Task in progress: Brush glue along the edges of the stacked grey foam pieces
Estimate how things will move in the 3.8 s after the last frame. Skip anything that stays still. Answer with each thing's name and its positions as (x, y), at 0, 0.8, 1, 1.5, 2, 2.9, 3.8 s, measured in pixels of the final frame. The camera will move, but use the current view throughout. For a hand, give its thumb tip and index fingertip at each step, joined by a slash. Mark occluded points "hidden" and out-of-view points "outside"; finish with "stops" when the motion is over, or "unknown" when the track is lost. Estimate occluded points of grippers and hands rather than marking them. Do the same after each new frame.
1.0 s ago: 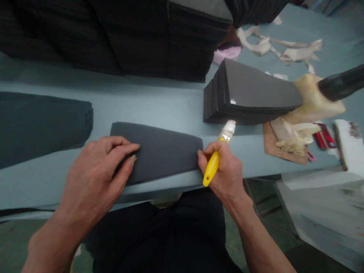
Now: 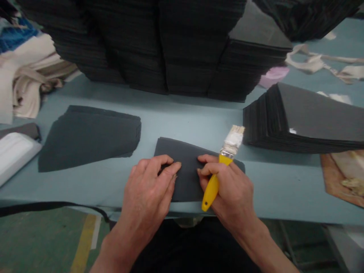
yellow-handled glue brush: (223, 167) (246, 166) (245, 168) (249, 171) (253, 170) (249, 175) (219, 181)
left hand: (170, 174)/(179, 165) (158, 180)/(155, 155) (158, 179)/(156, 157) (161, 178)/(158, 156) (163, 176)/(155, 157) (164, 174)/(156, 158) (162, 173)/(156, 155)
right hand: (206, 171)/(201, 176) (212, 172)/(217, 184) (211, 172)/(217, 183) (209, 175)/(219, 181) (213, 176)/(229, 174) (210, 180)/(228, 175) (197, 182)/(197, 183)

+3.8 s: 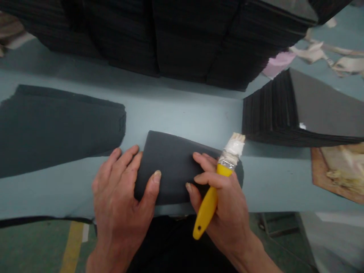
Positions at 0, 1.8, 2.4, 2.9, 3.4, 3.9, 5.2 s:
yellow-handled glue brush: (220, 182) (219, 175) (221, 176) (221, 173) (221, 172) (223, 173) (285, 207)
left hand: (153, 173)/(146, 152) (115, 186)/(119, 160) (119, 195)/(131, 172) (143, 204)/(136, 180) (144, 203)/(144, 184) (140, 201)/(144, 188) unknown
right hand: (194, 182)/(194, 185) (191, 181)/(192, 183) (193, 183)/(193, 183) (194, 179)/(192, 182) (194, 180)/(191, 182) (195, 181)/(193, 182) (243, 198)/(250, 202)

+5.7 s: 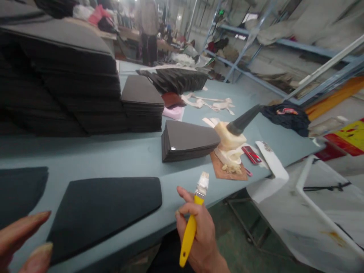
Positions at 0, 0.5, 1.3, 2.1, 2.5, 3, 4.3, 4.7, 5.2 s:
yellow-handled glue brush: (195, 215) (247, 194) (220, 142) (215, 133) (226, 128) (224, 127) (242, 124) (244, 124) (230, 127)
right hand: (183, 212)/(179, 215) (239, 189)/(219, 176) (214, 128)/(207, 142) (205, 126)/(204, 140) (219, 123)/(218, 135) (217, 121)/(216, 133) (236, 120)/(236, 130) (238, 118)/(234, 129) (224, 121)/(222, 132)

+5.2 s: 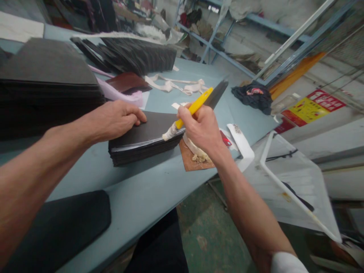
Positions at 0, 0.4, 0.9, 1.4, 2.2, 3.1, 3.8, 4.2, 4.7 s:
yellow-handled glue brush: (188, 114) (205, 110) (182, 113) (185, 119) (183, 115) (206, 110) (145, 124) (179, 120) (208, 111)
left hand: (136, 123)/(144, 125) (134, 124)/(145, 124) (136, 123)/(146, 125) (133, 123)/(146, 124) (133, 122)/(146, 124) (131, 121)/(142, 124) (137, 122)/(140, 131) (134, 122)/(147, 124) (134, 124)/(145, 126)
right hand: (180, 107)/(179, 122) (197, 105)/(199, 119) (168, 107)/(174, 125) (174, 112)/(173, 127) (172, 106)/(173, 123) (201, 106)/(198, 117) (128, 115)/(131, 131) (168, 111)/(168, 126) (202, 106)/(200, 119)

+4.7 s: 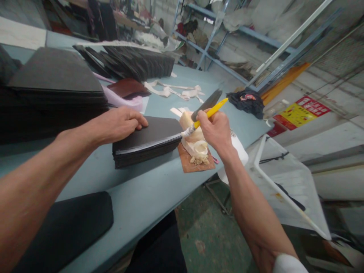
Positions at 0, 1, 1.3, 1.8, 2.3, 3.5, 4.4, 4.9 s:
yellow-handled glue brush: (205, 117) (184, 99) (151, 90) (132, 92) (139, 90) (143, 93) (146, 94) (164, 97)
left hand: (137, 128)/(146, 129) (154, 153)/(146, 135) (158, 156)/(149, 139) (158, 158)/(150, 141) (157, 157)/(149, 138) (156, 155)/(149, 136) (152, 153)/(147, 134) (151, 153)/(147, 132)
right hand: (200, 112)/(198, 123) (177, 80)/(174, 104) (135, 72)/(143, 97) (116, 80)/(123, 98) (124, 83)/(133, 101) (127, 85)/(138, 103) (132, 87)/(141, 103) (153, 93)/(160, 105)

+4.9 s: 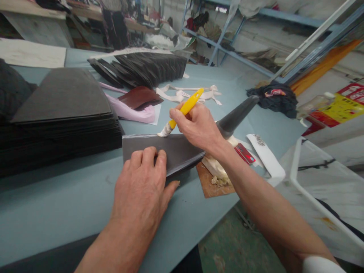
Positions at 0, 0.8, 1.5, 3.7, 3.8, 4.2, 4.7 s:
yellow-handled glue brush: (182, 112) (203, 113) (209, 117) (169, 117) (171, 114) (188, 98) (259, 153)
right hand: (168, 109)/(177, 123) (191, 111)/(198, 125) (196, 118)/(196, 124) (149, 121)/(161, 134) unknown

